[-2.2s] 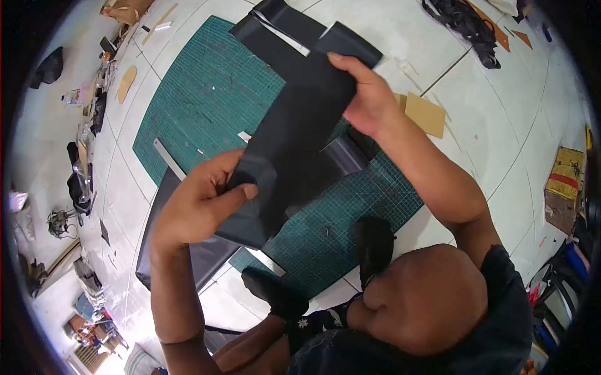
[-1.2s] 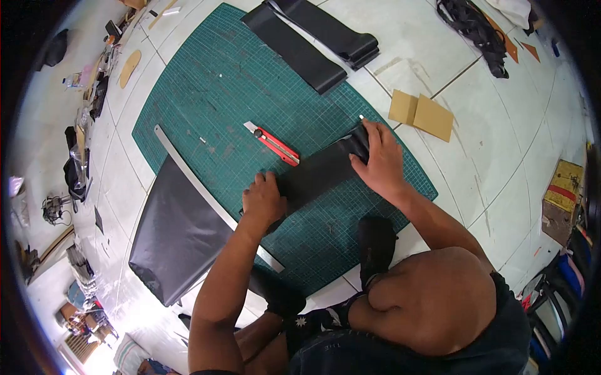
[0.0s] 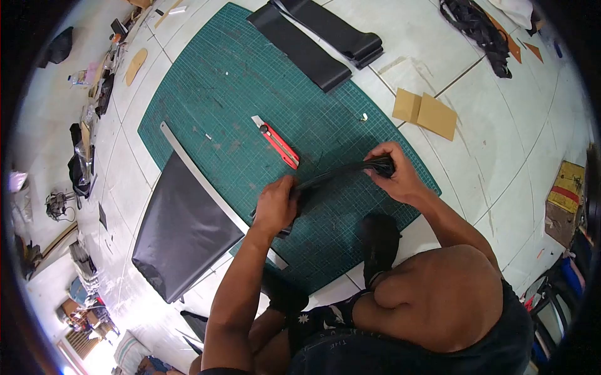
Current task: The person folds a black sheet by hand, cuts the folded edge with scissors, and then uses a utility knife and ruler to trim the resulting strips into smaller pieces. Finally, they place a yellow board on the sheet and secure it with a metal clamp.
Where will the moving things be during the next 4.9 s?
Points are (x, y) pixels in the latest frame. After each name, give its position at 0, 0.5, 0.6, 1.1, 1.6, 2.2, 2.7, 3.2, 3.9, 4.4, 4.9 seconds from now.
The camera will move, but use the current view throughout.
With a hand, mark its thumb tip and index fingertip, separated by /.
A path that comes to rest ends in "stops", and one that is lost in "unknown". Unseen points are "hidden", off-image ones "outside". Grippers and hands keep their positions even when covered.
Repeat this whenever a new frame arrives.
folded black sheet strip: (327, 176) (314, 175) (312, 176) (283, 193) stops
left hand: (293, 198)/(292, 184) (283, 205)/(278, 177) (305, 202)/(299, 165) (329, 180)/(335, 163) (330, 180)/(335, 165) stops
right hand: (367, 174)/(374, 155) (351, 181)/(356, 155) (353, 181)/(357, 155) (364, 201)/(369, 152) (366, 196)/(366, 156) (365, 204)/(369, 166) (367, 208)/(370, 173) (364, 205)/(373, 175) (365, 210)/(373, 184) (353, 212)/(357, 191) (360, 202)/(368, 165)

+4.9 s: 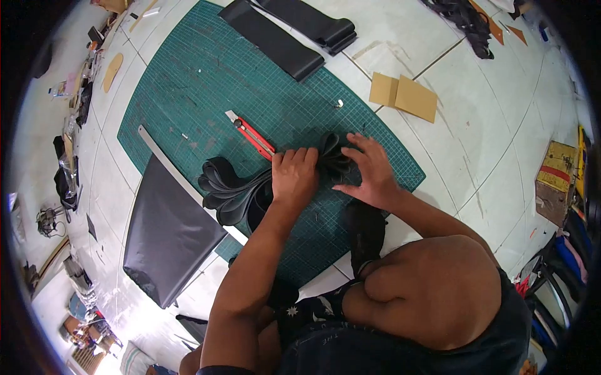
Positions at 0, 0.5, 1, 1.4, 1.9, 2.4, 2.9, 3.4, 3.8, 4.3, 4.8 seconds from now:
folded black sheet strip: (261, 186) (262, 184) (263, 183) (269, 179) (267, 180) (265, 182) (275, 169) stops
left hand: (310, 168)/(312, 157) (313, 172)/(321, 154) (317, 174)/(319, 155) (326, 171)/(324, 156) (321, 170)/(321, 158) (327, 168)/(325, 161) (346, 159)/(341, 147) (344, 160)/(341, 152) (344, 164)/(341, 153) (345, 163)/(343, 154) (342, 163)/(339, 159)
right hand: (339, 190)/(344, 151) (340, 172)/(336, 122) (343, 170)/(338, 149) (343, 168)/(339, 151) (343, 167)/(339, 152) (351, 154)/(348, 142) (353, 153)/(352, 137) (356, 151)/(355, 134) (356, 151)/(352, 132) (352, 154)/(347, 130) (374, 146)/(366, 135)

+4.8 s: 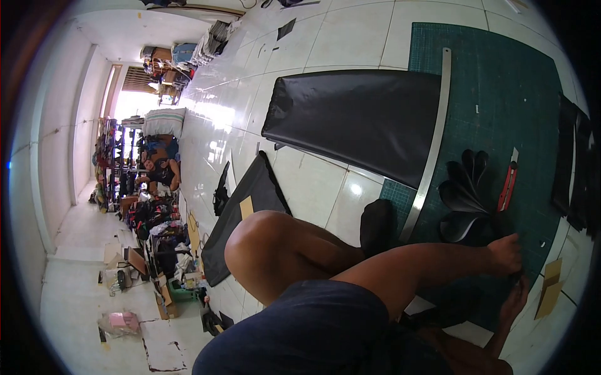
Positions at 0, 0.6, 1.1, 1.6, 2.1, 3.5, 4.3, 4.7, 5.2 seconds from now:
folded black sheet strip: (479, 208) (478, 207) (479, 208) (478, 209) (478, 215) (487, 220) (499, 235) stops
left hand: (508, 269)/(510, 265) (507, 269)/(510, 265) (508, 267)/(511, 264) (508, 268)/(510, 265) (508, 270)/(511, 267) (509, 264)/(514, 261) (460, 195)/(468, 192) (466, 206)/(474, 201) (463, 201)/(472, 197)
right hand: (519, 285)/(523, 274) (519, 283)/(520, 276) (520, 282)/(522, 273) (521, 280)/(523, 271) (518, 280)/(524, 270) (507, 278)/(515, 267) (516, 277)/(523, 270) stops

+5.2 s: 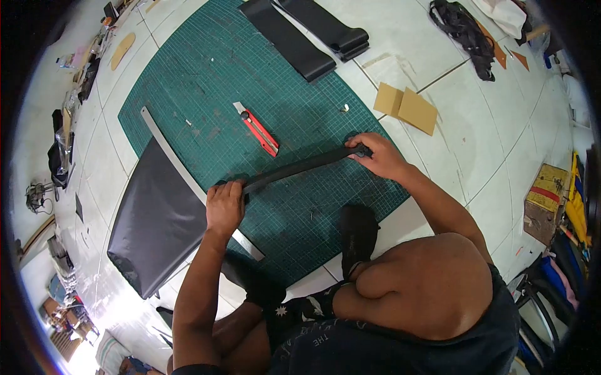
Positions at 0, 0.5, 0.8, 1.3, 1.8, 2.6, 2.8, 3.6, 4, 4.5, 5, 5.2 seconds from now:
folded black sheet strip: (296, 169) (297, 170) (298, 168) (300, 177) (303, 172) (280, 181) (278, 181) (330, 157) (298, 111) (328, 77) (319, 148) (227, 177)
left hand: (240, 194)/(241, 183) (238, 194)/(241, 181) (238, 194)/(240, 183) (255, 202)/(252, 203) (268, 195)/(265, 196) (347, 161)/(339, 134) (347, 163)/(342, 153) (328, 137)/(330, 128) (277, 85)/(271, 84) (298, 40)/(288, 33) (232, 108)/(224, 75) (112, 165)/(103, 149)
right hand: (351, 158)/(351, 146) (358, 158)/(354, 148) (356, 157)/(352, 145) (360, 147)/(362, 140) (358, 139)/(362, 133) (359, 154)/(366, 146) (365, 157)/(366, 148) (450, 149)/(455, 143) (485, 193)/(499, 187) (488, 195)/(500, 189) (496, 200)/(502, 196) (543, 218)/(542, 218)

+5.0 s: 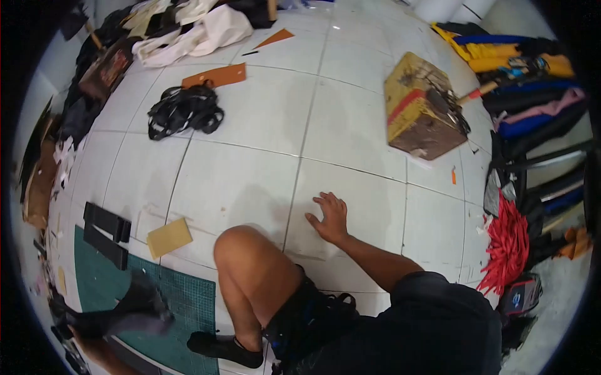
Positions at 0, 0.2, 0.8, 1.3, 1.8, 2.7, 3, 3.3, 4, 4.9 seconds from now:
folded black sheet strip: (117, 317) (113, 342) outside (96, 361) (88, 325) (50, 313) (72, 349) hidden (83, 363) (86, 361)
large black scissors: (447, 108) (447, 108) (446, 106) (314, 182) (274, 198) (256, 200) (66, 223) hidden (88, 348) (88, 348)
left hand: (73, 327)/(73, 315) (74, 347)/(71, 343) unknown
right hand: (313, 210)/(323, 194) (409, 139)/(411, 139) (456, 116)/(461, 116) (325, 199)/(331, 191) (299, 220)/(305, 207) (252, 231)/(259, 229) (67, 260)/(70, 251) unknown

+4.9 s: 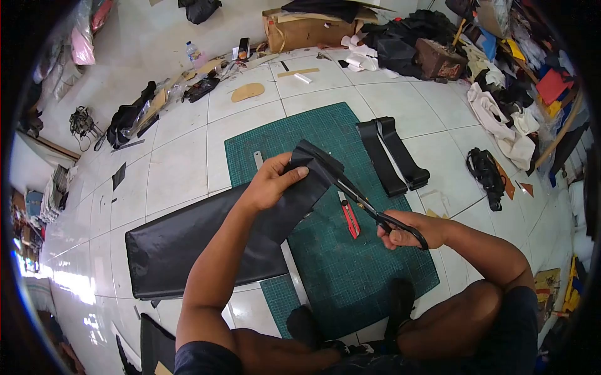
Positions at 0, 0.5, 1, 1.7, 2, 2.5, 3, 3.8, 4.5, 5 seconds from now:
folded black sheet strip: (299, 192) (308, 193) (309, 195) (305, 196) (271, 167) (276, 176) (301, 184) (308, 189) (282, 180) (297, 183)
large black scissors: (369, 208) (367, 210) (358, 204) (351, 193) (371, 189) (360, 200) (357, 199) (348, 196) (357, 209) (358, 206)
left hand: (306, 171)/(312, 165) (309, 177)/(314, 173) (308, 180)/(316, 174) (305, 175)/(311, 171) (250, 140)/(260, 130) (262, 151)/(270, 142) (291, 172)/(298, 165) (300, 178)/(305, 174) (265, 161)/(275, 149) (285, 182)/(292, 172)
right hand: (391, 239)/(381, 237) (387, 238)/(376, 239) (386, 230)/(381, 240) (376, 230)/(381, 237) (416, 226)/(394, 236) (399, 238)/(386, 246) (396, 223)/(383, 242) (382, 225)/(382, 241) (402, 238)/(387, 253) (405, 228)/(383, 251)

